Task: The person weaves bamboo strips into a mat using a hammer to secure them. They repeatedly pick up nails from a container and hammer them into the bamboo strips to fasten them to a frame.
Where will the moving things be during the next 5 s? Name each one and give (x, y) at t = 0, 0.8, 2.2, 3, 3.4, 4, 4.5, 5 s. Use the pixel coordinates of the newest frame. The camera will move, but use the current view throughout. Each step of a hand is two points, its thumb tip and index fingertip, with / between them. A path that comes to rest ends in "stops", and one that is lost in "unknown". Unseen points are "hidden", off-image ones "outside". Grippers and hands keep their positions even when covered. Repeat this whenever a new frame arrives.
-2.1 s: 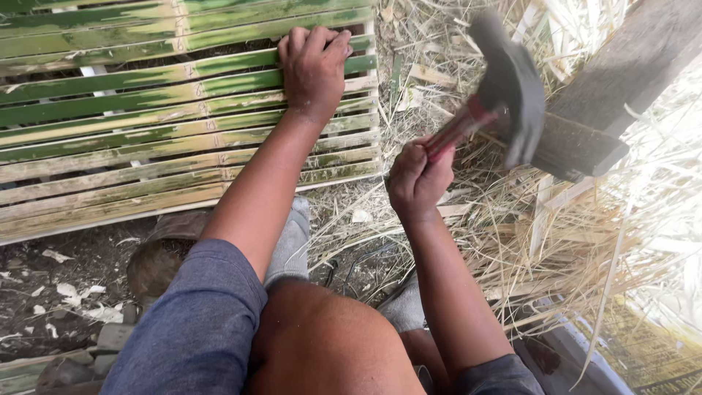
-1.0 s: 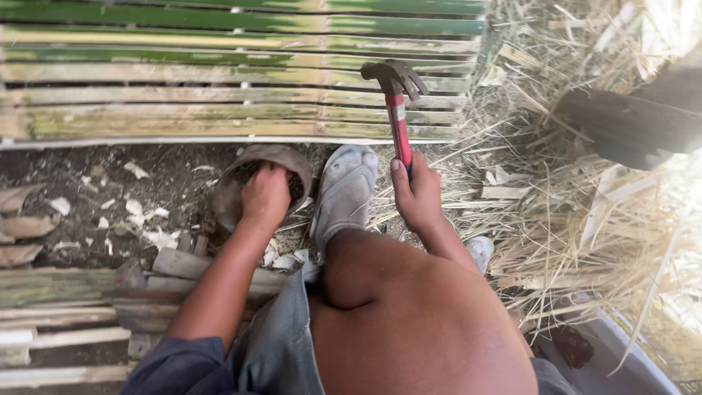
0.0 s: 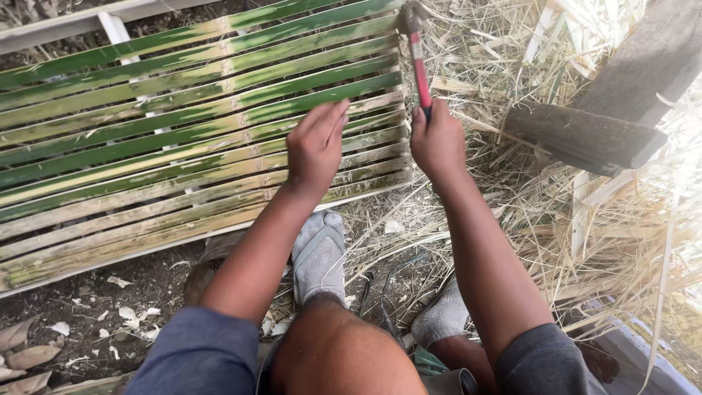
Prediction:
red-handled claw hammer: (420, 71) (434, 91) (429, 101) (424, 116) (415, 94) (473, 138) (414, 87) (336, 172)
left hand: (340, 120)/(343, 103) (387, 33)/(382, 8) (388, 52)/(386, 22) (368, 59)/(365, 46) (369, 58)/(368, 45) (366, 59)/(366, 45) (355, 58)/(363, 40) (251, 253)/(245, 242)
right hand: (418, 111)/(428, 113) (424, 130)/(427, 125) (415, 138)/(420, 137) (418, 154)/(420, 156) (414, 137)/(417, 133) (421, 139)/(423, 136) (411, 120)/(419, 123) (341, 206)/(347, 208)

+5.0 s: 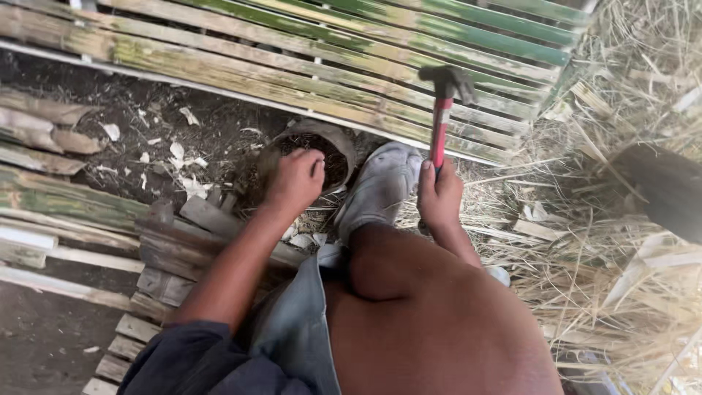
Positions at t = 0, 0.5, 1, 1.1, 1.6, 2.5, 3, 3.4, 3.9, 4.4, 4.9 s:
red-handled claw hammer: (441, 129) (436, 130) (472, 121) (501, 119) (586, 67) (584, 81) (590, 102) (578, 112) (599, 81) (679, 129) (638, 142)
left hand: (322, 162)/(321, 149) (326, 160)/(330, 149) (319, 158)/(320, 152) (338, 150)/(340, 141) (580, 1)/outside (571, 15)/outside (543, 22)/(558, 2) (531, 25)/(545, 4) (539, 28)/(545, 11) stops
right hand: (428, 162)/(428, 168) (428, 163)/(432, 169) (459, 150)/(459, 158) (482, 145)/(480, 154) (564, 97)/(563, 106) (557, 118)/(561, 120) (561, 129)/(558, 138) (553, 139)/(551, 146) (570, 124)/(572, 125) (602, 137)/(594, 133) (575, 125)/(571, 123)

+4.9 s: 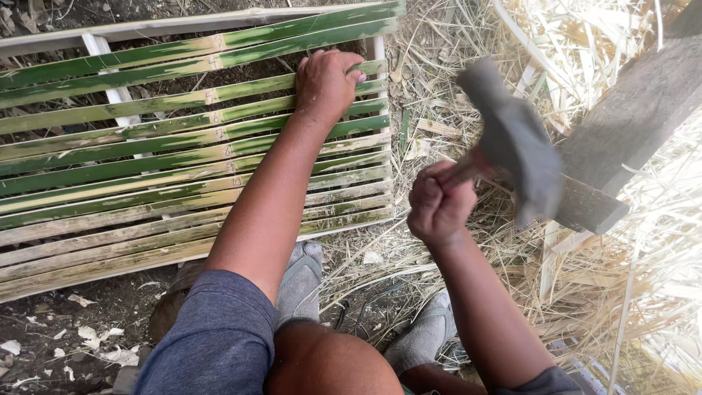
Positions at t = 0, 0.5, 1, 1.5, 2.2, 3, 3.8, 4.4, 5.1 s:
red-handled claw hammer: (477, 162) (408, 110) (329, 192) (317, 189) (441, 91) (427, 115) (429, 104) (407, 106) (416, 103)
green bamboo strip with pale underside: (203, 64) (203, 64) (203, 64) (203, 64) (203, 64) (162, 76) (191, 83) (203, 82) (201, 83)
left hand: (362, 76)/(361, 64) (361, 74)/(360, 57) (220, 253)/(215, 248) (226, 263)/(220, 260) (218, 300)/(220, 292) (357, 51)/(365, 44) (345, 40)/(351, 25) (359, 43)/(366, 27) (369, 52)/(374, 46)
right hand: (419, 166)/(419, 162) (407, 145)/(414, 149) (333, 222)/(341, 226) (327, 222)/(334, 222) (426, 122)/(430, 132) (415, 147)/(416, 159) (416, 138)/(415, 148) (398, 140)/(406, 145) (405, 143)/(411, 141)

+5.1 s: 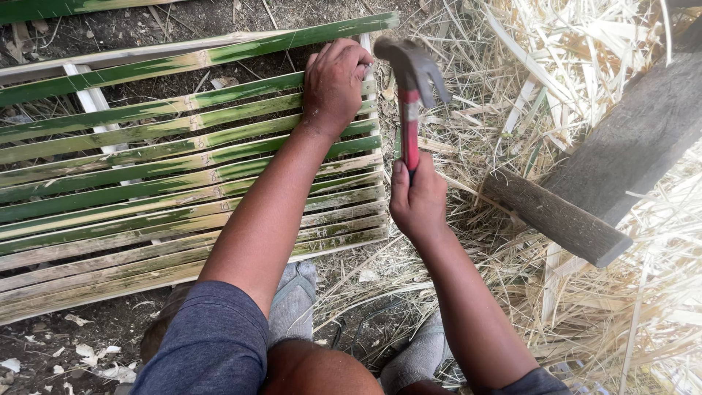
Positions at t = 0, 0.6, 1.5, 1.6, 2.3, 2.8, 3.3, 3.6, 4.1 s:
red-handled claw hammer: (410, 121) (415, 136) (406, 113) (423, 100) (403, 108) (398, 105) (298, 216) (290, 217) (298, 218)
green bamboo strip with pale underside: (192, 102) (191, 101) (184, 100) (184, 99) (181, 95) (177, 107) stops
left hand: (362, 67)/(366, 61) (356, 74)/(351, 57) (356, 66)/(350, 63) (355, 65)/(350, 64) (345, 68)/(346, 50) (232, 266)/(226, 257) (223, 286)/(214, 276) (225, 282)/(222, 271) (204, 264)/(201, 256)
right hand: (399, 162)/(405, 159) (403, 171)/(407, 177) (410, 155)/(418, 154) (418, 155)/(424, 152) (410, 145)/(417, 143) (388, 143)/(398, 148) (310, 243)/(321, 235) stops

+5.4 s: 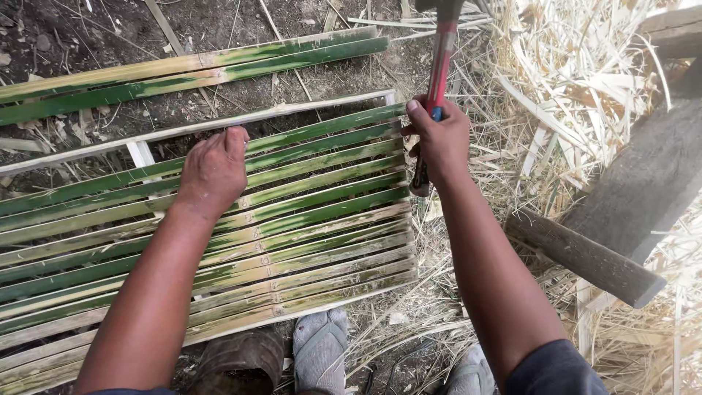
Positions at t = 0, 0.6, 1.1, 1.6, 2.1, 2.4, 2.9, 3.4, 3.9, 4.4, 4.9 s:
red-handled claw hammer: (439, 71) (419, 79) (414, 80) (432, 160) (414, 154) (424, 193) (428, 176) (420, 150) (450, 154) (427, 168) (413, 150)
dark green bamboo strip with pale underside: (208, 160) (209, 151) (219, 150) (222, 148) (215, 146) (210, 147) (215, 147) (213, 148) (211, 147) (209, 147) (205, 150)
left hand: (237, 143)/(239, 138) (286, 135)/(289, 125) (380, 112)/(382, 101) (386, 110)/(384, 107) (381, 110)/(381, 103) (368, 117)/(370, 101) (371, 119)/(372, 105) (375, 118)/(375, 102) (372, 116)/(373, 103) (369, 117)/(371, 103) (366, 115)/(368, 99)
right hand: (413, 107)/(416, 104) (396, 106)/(397, 116) (394, 110)/(397, 118) (423, 194)/(422, 195) (411, 187)/(416, 197) (416, 218)/(416, 228) (419, 205)/(419, 213) (419, 189)/(422, 190) (426, 192)/(421, 192) (416, 189)/(423, 193) (408, 185)/(416, 190)

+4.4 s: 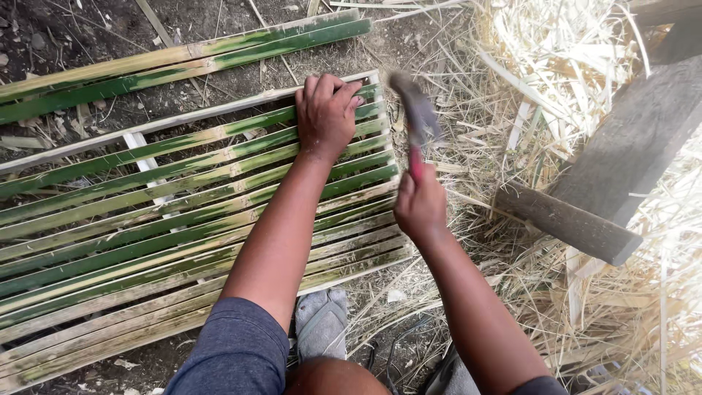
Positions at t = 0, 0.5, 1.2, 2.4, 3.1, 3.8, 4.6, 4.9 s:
red-handled claw hammer: (416, 148) (402, 131) (399, 204) (519, 143) (348, 274) (343, 290) (319, 283) (313, 280)
slatted bamboo panel on frame: (206, 219) (206, 219) (147, 235) (185, 276) outside stops
olive-green bamboo strip: (214, 176) (214, 176) (214, 176) (222, 144) hidden hidden hidden hidden
green bamboo strip with pale underside: (211, 159) (211, 159) (211, 159) (214, 124) hidden hidden hidden hidden
dark green bamboo strip with pale underside: (203, 136) (199, 139) (181, 141) hidden hidden hidden hidden hidden
left hand: (358, 100)/(358, 86) (354, 99)/(354, 83) (220, 97)/(216, 93) (194, 272)/(210, 263) (227, 324)/(230, 317) (220, 301)/(224, 293) (221, 316)/(213, 305) (180, 337)/(171, 324)
right hand: (406, 169)/(413, 173) (398, 166)/(407, 171) (389, 231)/(402, 234) (488, 170)/(503, 167) (351, 299)/(359, 297) (345, 320)/(348, 304) (336, 327)/(343, 326) (331, 326)/(342, 327)

